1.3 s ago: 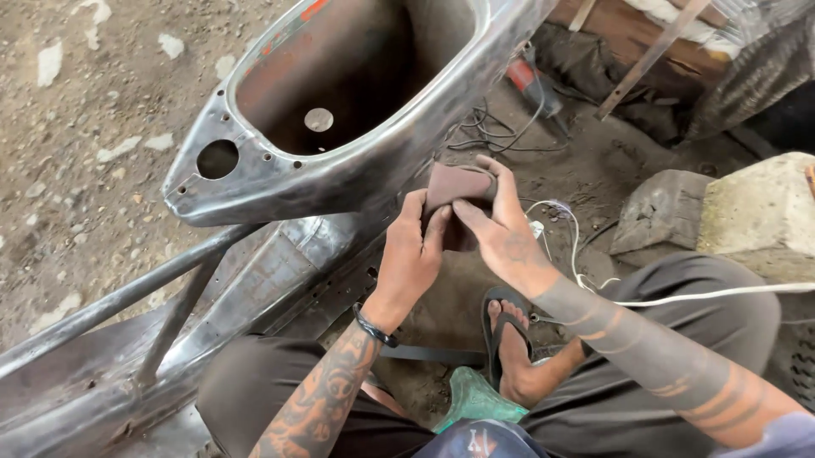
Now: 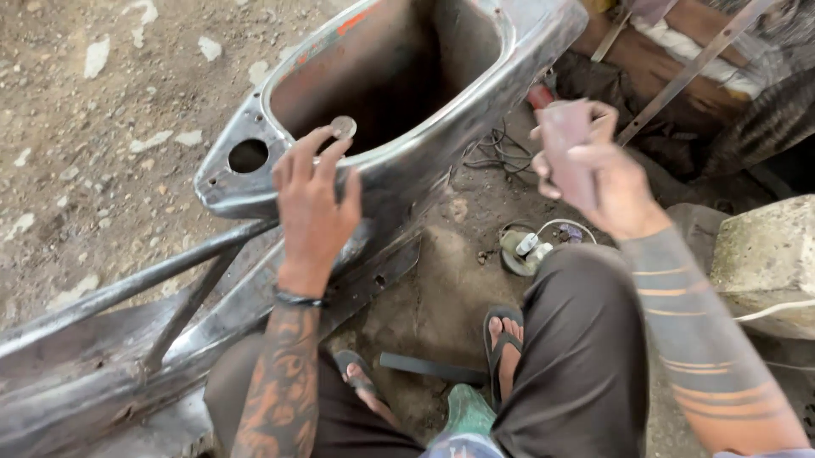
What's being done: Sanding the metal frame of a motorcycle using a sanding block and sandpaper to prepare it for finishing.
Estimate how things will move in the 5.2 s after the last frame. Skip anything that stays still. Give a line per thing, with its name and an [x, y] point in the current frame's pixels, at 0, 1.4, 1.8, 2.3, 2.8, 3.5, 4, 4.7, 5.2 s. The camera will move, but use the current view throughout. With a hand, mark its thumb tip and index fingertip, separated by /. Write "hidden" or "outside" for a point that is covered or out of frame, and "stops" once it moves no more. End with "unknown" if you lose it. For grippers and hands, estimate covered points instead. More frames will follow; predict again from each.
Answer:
sanding block wrapped in reddish sandpaper: [569, 150] [438, 76] [444, 85] [444, 109] [432, 102] [431, 114] [434, 142] [458, 124] [466, 77]
bare metal motorcycle frame: [350, 168] [338, 142] stops
left hand: [354, 169]/[350, 144] [356, 159]/[340, 155] [356, 162]/[340, 161] stops
right hand: [574, 156]/[551, 115] [437, 115]/[436, 67] [439, 112]/[443, 77] [441, 133]/[439, 104] [429, 132]/[427, 92] [425, 148]/[427, 106] [431, 170]/[429, 136] [452, 153]/[456, 118] [458, 103]/[461, 67]

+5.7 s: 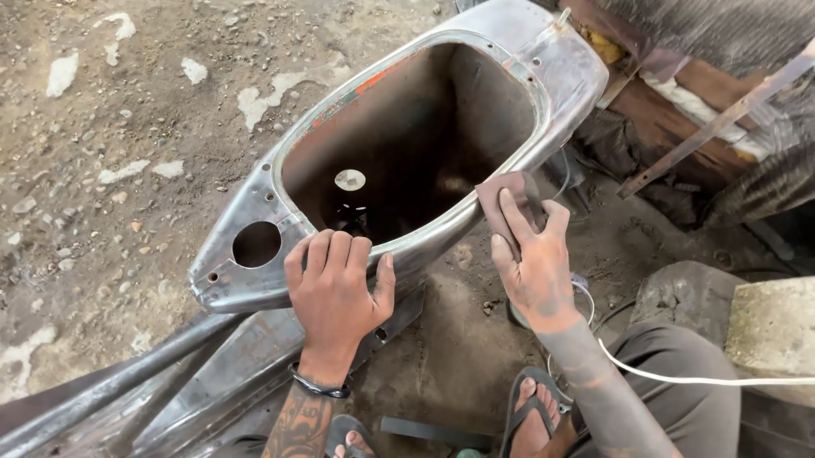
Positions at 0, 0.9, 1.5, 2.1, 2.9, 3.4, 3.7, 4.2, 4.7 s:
sanding block wrapped in reddish sandpaper: [507, 207] [556, 125] [545, 167] [566, 112] [567, 112] [581, 87] [573, 107] [575, 107] [524, 155]
right hand: [498, 238]/[505, 195] [546, 149]/[555, 118] [535, 181]/[536, 154] [549, 110]/[550, 94] [559, 144]/[564, 113] [568, 90]/[579, 78] [562, 101]/[571, 94] [564, 106]/[576, 94] [515, 178]/[542, 144]

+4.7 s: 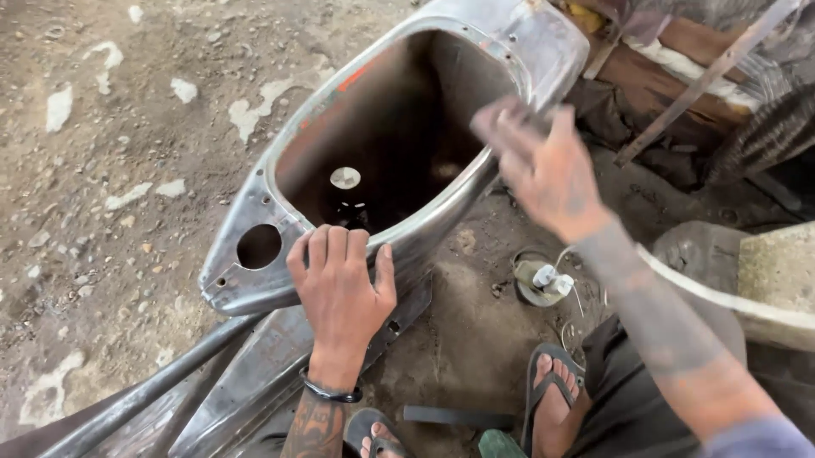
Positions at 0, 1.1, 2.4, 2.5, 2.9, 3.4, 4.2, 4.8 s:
sanding block wrapped in reddish sandpaper: [506, 127] [543, 97] [529, 108] [547, 75] [541, 88] [510, 147] [522, 124] [498, 142]
right hand: [499, 151]/[523, 115] [526, 92]/[557, 103] [507, 109]/[556, 90] [546, 89]/[554, 68] [541, 94]/[562, 90] [508, 180]/[506, 143] [514, 134]/[540, 110] [497, 157]/[517, 136]

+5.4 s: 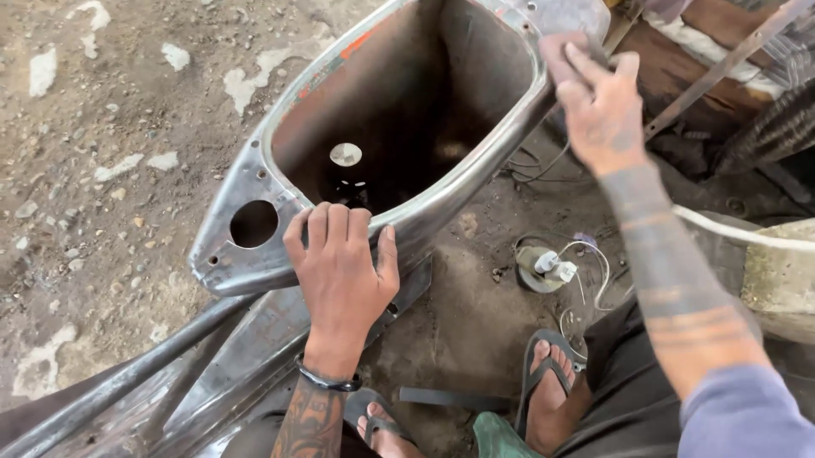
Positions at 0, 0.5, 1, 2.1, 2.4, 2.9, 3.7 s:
sanding block wrapped in reddish sandpaper: [572, 62] [484, 158] [513, 115] [573, 50] [548, 79] [547, 84] [709, 44]
bare metal motorcycle frame: [360, 207] [360, 209] [361, 208] [369, 201] [370, 203] [374, 203] [406, 196]
left hand: [387, 228]/[366, 230] [386, 228]/[365, 230] [386, 227]/[366, 231] [391, 223]/[367, 218] [391, 224]/[370, 225] [417, 217]/[378, 228] [614, 96]/[649, 33]
right hand: [568, 71]/[574, 52] [483, 190]/[503, 150] [504, 118]/[539, 105] [568, 76]/[575, 46] [537, 76]/[548, 56] [541, 86]/[567, 89] [721, 47]/[717, 12]

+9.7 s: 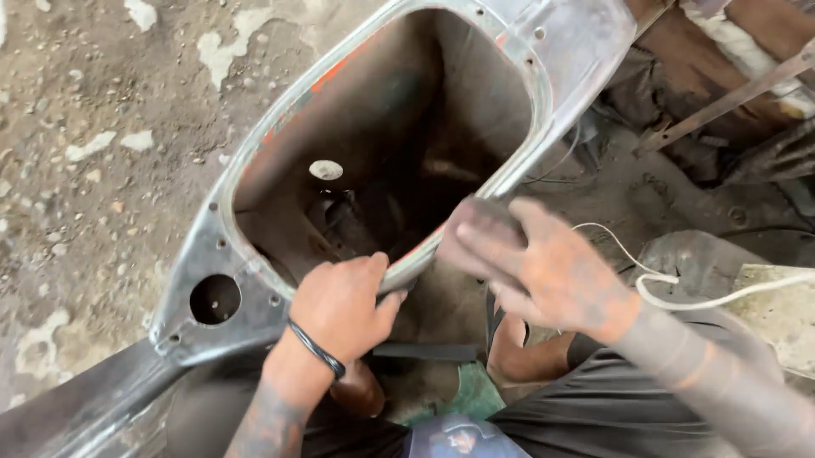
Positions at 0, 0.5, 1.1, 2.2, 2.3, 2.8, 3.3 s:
sanding block wrapped in reddish sandpaper: [479, 237] [507, 178] [527, 139] [502, 206] [520, 174] [559, 119] [498, 202]
left hand: [403, 296]/[374, 292] [402, 291]/[377, 288] [398, 294]/[373, 292] [421, 276]/[385, 281] [427, 273]/[393, 277] [432, 268]/[396, 276] [428, 273]/[394, 273]
right hand: [513, 241]/[484, 191] [507, 195]/[522, 156] [517, 156]/[537, 109] [498, 215]/[511, 161] [507, 199]/[520, 149] [534, 153]/[552, 105] [503, 227]/[503, 174]

